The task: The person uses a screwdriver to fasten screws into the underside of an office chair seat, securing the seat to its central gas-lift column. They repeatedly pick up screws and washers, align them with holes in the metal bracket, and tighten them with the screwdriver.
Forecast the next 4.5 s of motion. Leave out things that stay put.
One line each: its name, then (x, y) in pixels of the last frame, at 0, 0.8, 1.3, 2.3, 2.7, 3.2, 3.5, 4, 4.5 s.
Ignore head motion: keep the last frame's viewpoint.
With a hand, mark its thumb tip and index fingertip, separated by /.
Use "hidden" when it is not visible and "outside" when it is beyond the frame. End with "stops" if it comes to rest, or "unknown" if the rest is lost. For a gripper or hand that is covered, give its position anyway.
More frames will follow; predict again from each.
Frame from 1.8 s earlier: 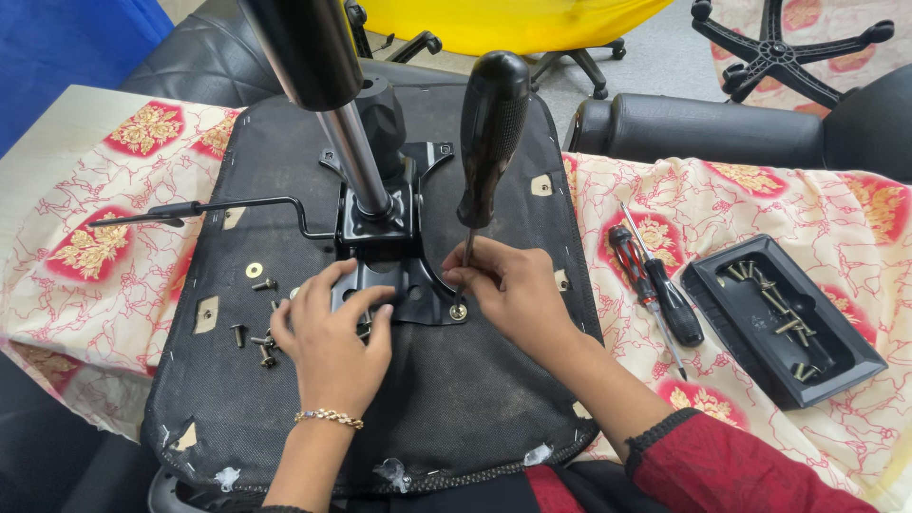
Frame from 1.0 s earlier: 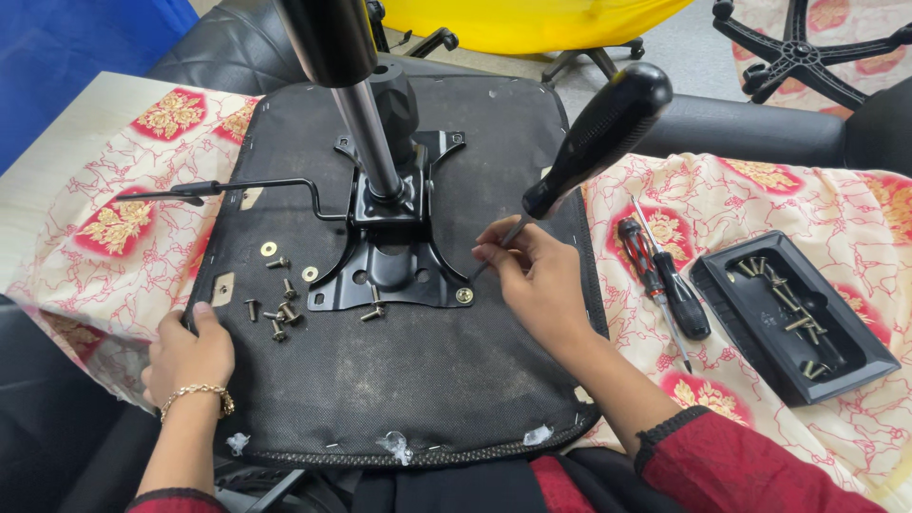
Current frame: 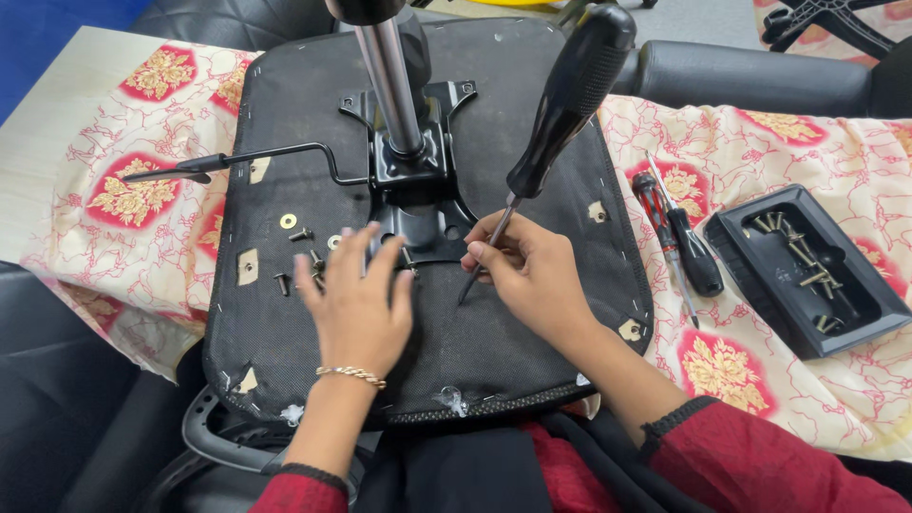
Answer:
large black-handled screwdriver: (526, 180) (566, 206) (547, 209) (535, 214) stops
black plastic tray of screws: (804, 271) (804, 271) (804, 271) (794, 268) (771, 289) (772, 295) (764, 301) stops
left hand: (406, 278)/(394, 241) (419, 291)/(432, 277) (421, 288)/(431, 276) (433, 286)/(442, 275) (433, 286)/(443, 274) (430, 286)/(441, 276) (431, 286)/(440, 276) (428, 286)/(432, 268) (423, 285)/(421, 274)
right hand: (475, 246)/(472, 242) (540, 268)/(547, 267) (566, 258)/(571, 256) (719, 275)/(741, 247) (702, 265)/(731, 246) (699, 280)/(725, 261) (727, 258)/(726, 252) (714, 260)/(727, 243) (722, 258)/(726, 252)

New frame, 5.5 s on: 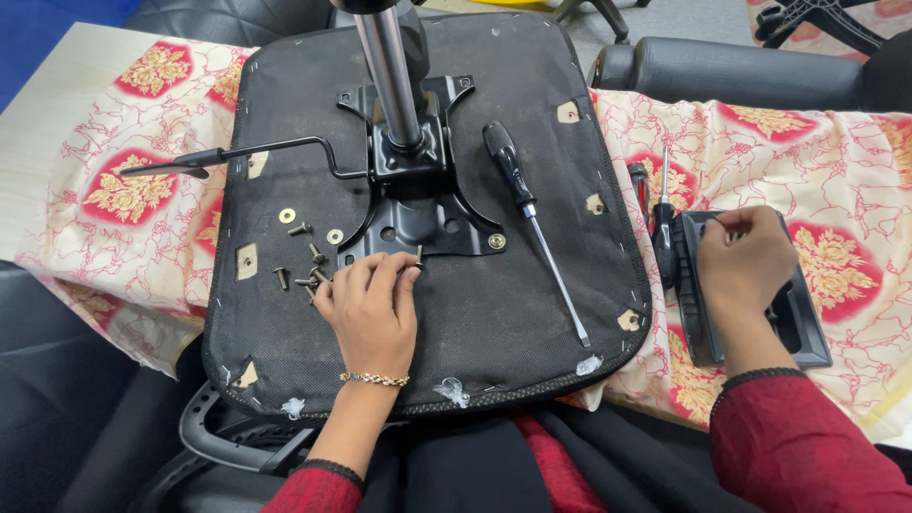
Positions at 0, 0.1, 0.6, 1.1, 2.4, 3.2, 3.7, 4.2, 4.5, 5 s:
brass-coloured screw: (418, 266) (421, 269) (433, 283) (448, 285) (445, 286) (442, 283) (448, 283) (396, 269) (345, 261) (341, 263)
small brass washer: (717, 221) (695, 203) (469, 247) (448, 272) (447, 284) (446, 283) (448, 283) (396, 269) (345, 261) (341, 263)
left hand: (411, 270)/(410, 264) (417, 275)/(417, 266) (430, 290)/(430, 271) (442, 296)/(438, 277) (436, 295)/(437, 286) (445, 288)/(443, 264) (442, 292)/(446, 276) (391, 274)/(388, 265) (334, 260)/(335, 257) (330, 260)/(331, 257)
right hand: (715, 223)/(724, 227) (690, 208)/(704, 204) (475, 250)/(472, 243) (454, 272)/(452, 264) (453, 282)/(450, 276) (457, 280)/(450, 274) (456, 292)/(452, 287) (460, 282)/(453, 278) (459, 282)/(453, 280) (473, 255)/(475, 217)

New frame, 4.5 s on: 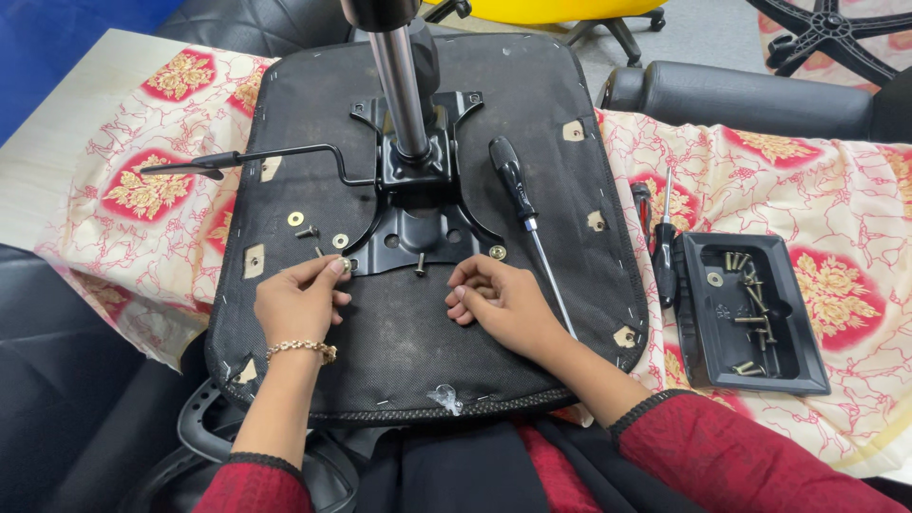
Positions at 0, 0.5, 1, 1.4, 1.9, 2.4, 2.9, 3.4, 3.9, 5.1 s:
large black-handled screwdriver: (530, 219) (530, 219) (530, 219) (530, 219) (530, 219) (530, 219) (535, 223) (484, 202) (421, 159) (311, 139)
right hand: (458, 288)/(453, 286) (472, 262)/(476, 224) (483, 227)/(483, 223) (483, 223)/(481, 222) (485, 226)/(483, 221) (499, 238)/(498, 217) (530, 235)/(566, 217) (487, 229)/(487, 224) (424, 186)/(429, 177) (350, 193)/(341, 173)

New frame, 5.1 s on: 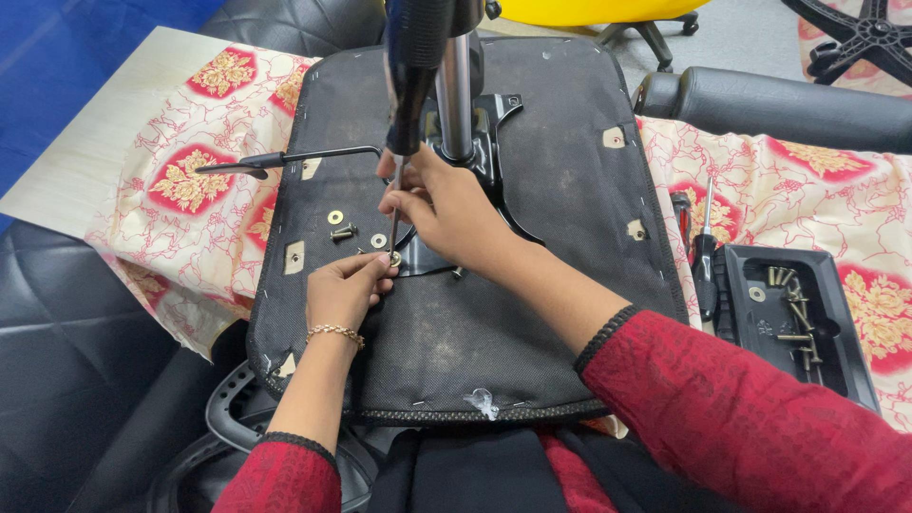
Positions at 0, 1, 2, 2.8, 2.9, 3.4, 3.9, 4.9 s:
large black-handled screwdriver: (403, 143) (351, 138) (320, 161) (372, 141) (361, 146) (369, 131) (374, 137) (364, 152)
left hand: (385, 257)/(390, 259) (401, 266)/(379, 255) (405, 267)/(384, 259) (383, 270)/(382, 251) (382, 270)/(383, 254) (389, 265)/(387, 259) (373, 272)/(382, 254) (375, 182)/(367, 173)
right hand: (398, 194)/(390, 174) (361, 214)/(374, 203) (359, 224)/(359, 215) (375, 215)/(371, 215) (370, 224)/(372, 219) (367, 213)/(373, 206) (376, 212)/(383, 210) (378, 223)/(369, 208)

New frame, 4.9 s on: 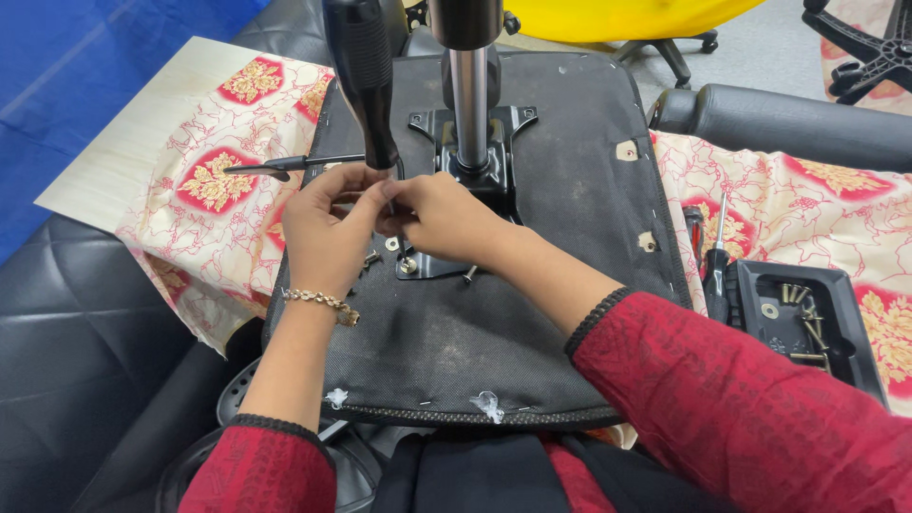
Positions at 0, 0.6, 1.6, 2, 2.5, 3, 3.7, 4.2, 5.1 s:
large black-handled screwdriver: (380, 154) (360, 159) (367, 159) (375, 155) (365, 154) (360, 149) (375, 153) (380, 158) (368, 159)

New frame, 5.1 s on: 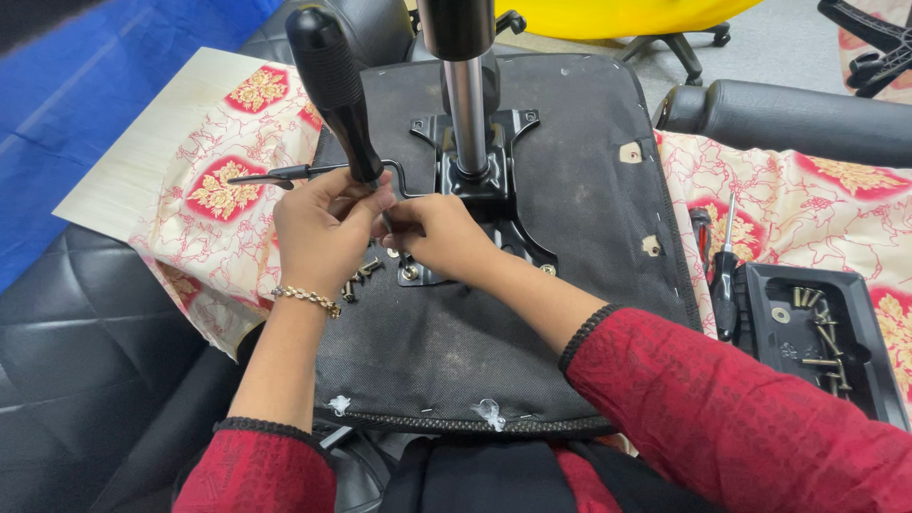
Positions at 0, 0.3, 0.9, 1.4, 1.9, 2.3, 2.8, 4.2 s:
large black-handled screwdriver: (365, 167) (369, 165) (383, 162) (383, 167) (391, 162) (378, 167) (375, 172) (366, 165)
left hand: (388, 195)/(384, 176) (387, 197)/(383, 171) (392, 189)/(380, 154) (401, 194)/(392, 178) (411, 196)/(396, 168) (398, 192)/(390, 165) (395, 193)/(380, 161) (390, 188)/(376, 177)
right hand: (390, 244)/(382, 232) (391, 245)/(405, 232) (394, 242)/(400, 230) (387, 240)/(387, 221) (393, 235)/(406, 220) (389, 233)/(383, 212) (386, 242)/(390, 224) (393, 229)/(383, 219)

